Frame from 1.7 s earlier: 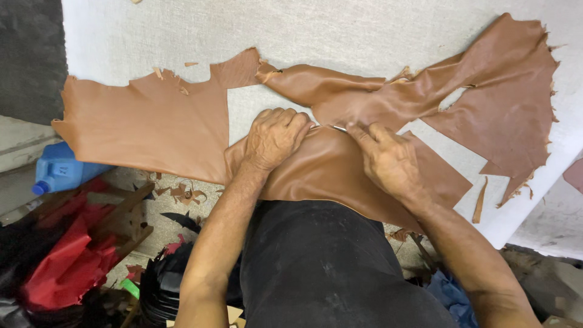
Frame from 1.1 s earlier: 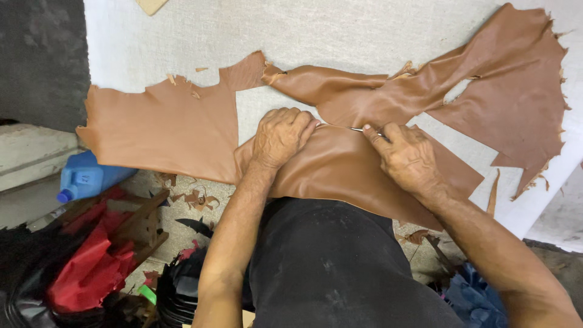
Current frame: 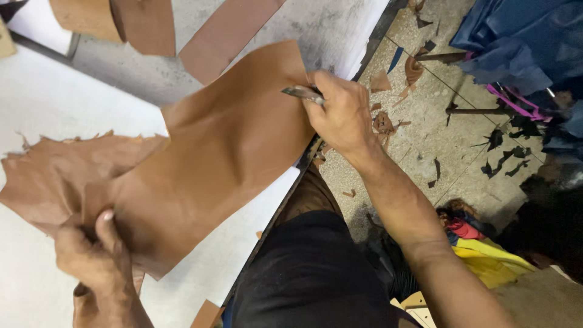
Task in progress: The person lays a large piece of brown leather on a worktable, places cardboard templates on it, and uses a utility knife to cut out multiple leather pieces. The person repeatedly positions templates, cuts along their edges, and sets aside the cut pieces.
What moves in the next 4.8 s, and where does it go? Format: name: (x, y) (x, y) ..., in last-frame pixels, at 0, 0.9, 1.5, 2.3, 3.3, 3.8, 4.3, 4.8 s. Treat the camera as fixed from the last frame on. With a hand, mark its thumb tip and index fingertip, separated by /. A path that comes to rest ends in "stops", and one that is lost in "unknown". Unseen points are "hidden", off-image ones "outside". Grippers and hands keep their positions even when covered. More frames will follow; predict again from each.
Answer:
utility knife: (304, 94) (296, 95) (296, 96) (298, 89) (192, 155) (92, 123) (105, 83) (115, 50)
cut brown leather panel: (214, 159) (212, 173) (213, 174) (209, 163) (187, 166) (80, 169) outside outside
ragged brown leather offcut with a hole: (64, 173) (64, 173) (64, 173) (64, 173) (64, 173) (64, 173) (64, 173) (48, 167)
left hand: (106, 223)/(94, 233) (110, 211)/(89, 219) (106, 211)/(86, 220) (110, 193)/(89, 199) (132, 204)/(117, 196) (1, 240)/outside outside (55, 280)/(57, 282)
right hand: (302, 91)/(308, 94) (288, 71)/(298, 66) (287, 70)/(297, 67) (288, 64)/(299, 61) (184, 162)/(185, 146) (103, 137)/(111, 133) outside (126, 70)/(143, 49)

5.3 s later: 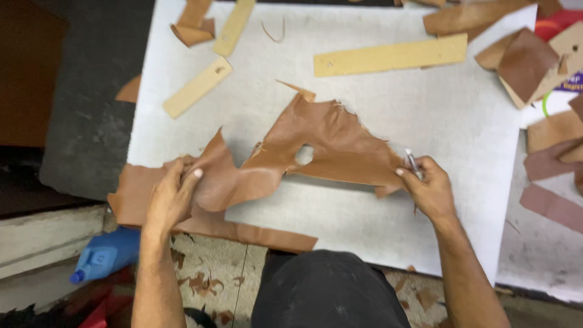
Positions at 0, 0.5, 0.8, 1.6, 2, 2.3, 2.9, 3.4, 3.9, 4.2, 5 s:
utility knife: (414, 165) (403, 170) (401, 172) (409, 186) (407, 192) (491, 173) (521, 113) outside (521, 132) (484, 21) (468, 122)
ragged brown leather offcut with a hole: (319, 150) (320, 163) (320, 169) (323, 172) (306, 165) (322, 175) (326, 175) (317, 181) (303, 172) stops
wide cardboard template with writing: (558, 64) (558, 64) (558, 64) (558, 64) (558, 64) (558, 64) (499, 77) (419, 101) stops
wrinkled folded brown leather scrap: (521, 62) (521, 62) (521, 62) (521, 62) (521, 62) (521, 62) (497, 58) (418, 82) stops
long brown leather strip: (474, 15) (474, 15) (474, 15) (474, 15) (474, 15) (474, 15) (474, 15) outside (414, 157) (388, 152) (363, 149)
short dark brown leather strip: hidden hidden hidden hidden hidden hidden hidden outside outside outside (435, 120)
left hand: (203, 173)/(200, 163) (236, 190)/(229, 181) (279, 143)/(270, 141) (301, 170)/(297, 153) (363, 215)/(369, 169) (399, 248)/(420, 207) (402, 240)/(421, 212) (389, 230)/(399, 213) (385, 163)/(388, 163) (354, 167)/(353, 156) (370, 183)/(370, 167)
right hand: (405, 172)/(411, 173) (391, 173)/(404, 172) (390, 174)/(398, 176) (405, 181)/(412, 184) (414, 191)/(414, 191) (489, 171)/(499, 164) (498, 108)/(516, 96) (489, 1)/outside (482, 130)/(475, 121) (476, 36)/(491, 31) (458, 126)/(466, 119)

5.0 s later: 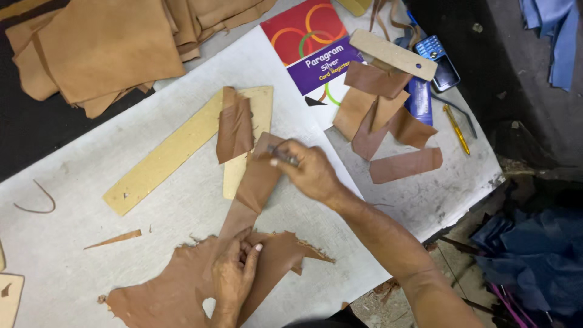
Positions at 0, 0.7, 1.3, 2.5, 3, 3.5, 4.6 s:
utility knife: (284, 156) (316, 287) (324, 203) (281, 225) (266, 176) (310, 172) (460, 95)
long brown leather strip: (239, 214) (248, 196) (248, 196) (232, 250) (238, 238) (274, 230) (265, 229)
short dark brown leather strip: (261, 169) (284, 154) (284, 154) (284, 154) (292, 157) (269, 152) (269, 152)
long brown leather strip: (372, 82) (297, 250) (273, 249) (280, 245) (280, 245) (267, 243) (269, 235)
folded leather strip with tan underside: (387, 109) (387, 109) (387, 109) (387, 109) (387, 109) (387, 109) (406, 101)
left hand: (258, 247)/(249, 231) (309, 274)/(302, 232) (250, 290)/(248, 285) (196, 322)/(181, 322) (199, 305)/(192, 309) (229, 282)/(223, 279) (216, 276)/(213, 273)
right hand: (279, 165)/(281, 153) (314, 277)/(311, 269) (312, 208)/(316, 193) (283, 230)/(280, 224) (265, 193)/(267, 173) (313, 180)/(318, 166) (435, 90)/(438, 95)

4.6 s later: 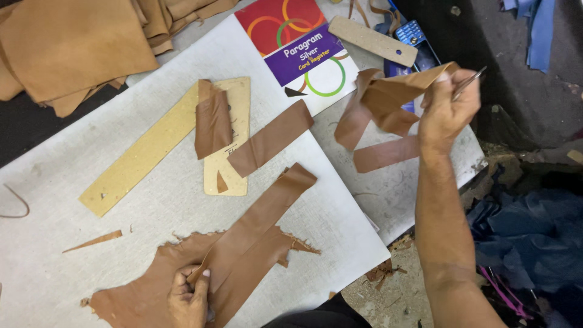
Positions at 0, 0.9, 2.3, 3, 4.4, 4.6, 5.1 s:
utility knife: (466, 83) (363, 167) (285, 213) (241, 260) (207, 260) (208, 259) (206, 249)
ragged brown leather offcut with a hole: (173, 278) (173, 278) (197, 274) (42, 265) outside outside outside
long brown leather strip: (255, 223) (53, 314) outside stops
long brown leather strip: (260, 230) (62, 315) outside stops
folded leather strip with tan underside: (408, 89) (324, 139) (331, 256) stops
left hand: (205, 272)/(201, 269) outside outside outside outside outside outside
right hand: (439, 77)/(442, 83) (349, 175)/(346, 171) (275, 221)/(279, 217) (236, 278)/(241, 263) (216, 264)/(208, 257) (217, 259)/(207, 252) (213, 252)/(206, 243)

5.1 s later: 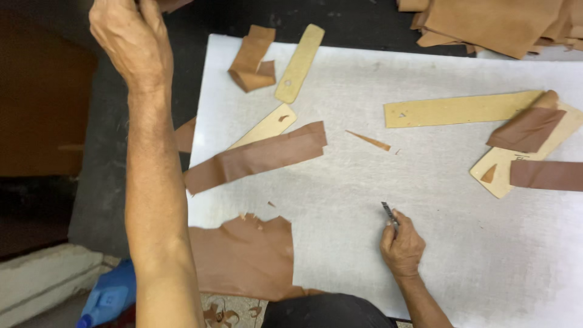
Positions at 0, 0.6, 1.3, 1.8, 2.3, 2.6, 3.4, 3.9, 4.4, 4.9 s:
utility knife: (391, 216) (374, 297) (356, 292) (370, 288) outside (519, 307) (527, 324) outside outside (463, 325)
ragged brown leather offcut with a hole: (169, 5) (142, 39) (117, 72) stops
large brown leather hide: (241, 260) (231, 261) (218, 287) (189, 299) outside (350, 212) (322, 222) (333, 221) (346, 254) (361, 258)
left hand: outside/(151, 8) (248, 233)/(241, 215) (193, 285)/(182, 283) (107, 327)/outside (297, 99)/(281, 71) (211, 217)/(198, 199) (178, 213)/(174, 215) (141, 246)/(141, 241) (246, 228)/(243, 222) (394, 214)/(386, 207)
right hand: (393, 222)/(397, 211) (369, 304)/(374, 293) (338, 307)/(346, 268) (358, 304)/(352, 286) (566, 189)/outside (501, 301)/(510, 299) (511, 325)/outside outside (434, 323)/(433, 321) outside/(430, 327)

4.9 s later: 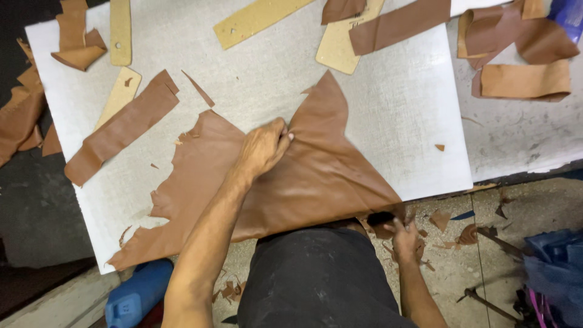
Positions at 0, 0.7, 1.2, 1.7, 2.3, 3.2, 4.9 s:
utility knife: (407, 202) (397, 178) (409, 320) (401, 203) (360, 76) (378, 114) hidden
large brown leather hide: (269, 187) (241, 212) (218, 190) (229, 168) (227, 158) (190, 172) (177, 161)
left hand: (291, 134)/(283, 130) (128, 244)/(122, 229) (133, 133)/(131, 110) (289, 146)/(293, 125) (180, 141)/(162, 138) (122, 124)/(113, 131) (266, 142)/(263, 128)
right hand: (398, 218)/(399, 215) (398, 188)/(396, 185) (388, 319)/(390, 321) (391, 204)/(396, 197) (349, 83)/(356, 78) (362, 125)/(367, 119) (482, 30)/(482, 23)

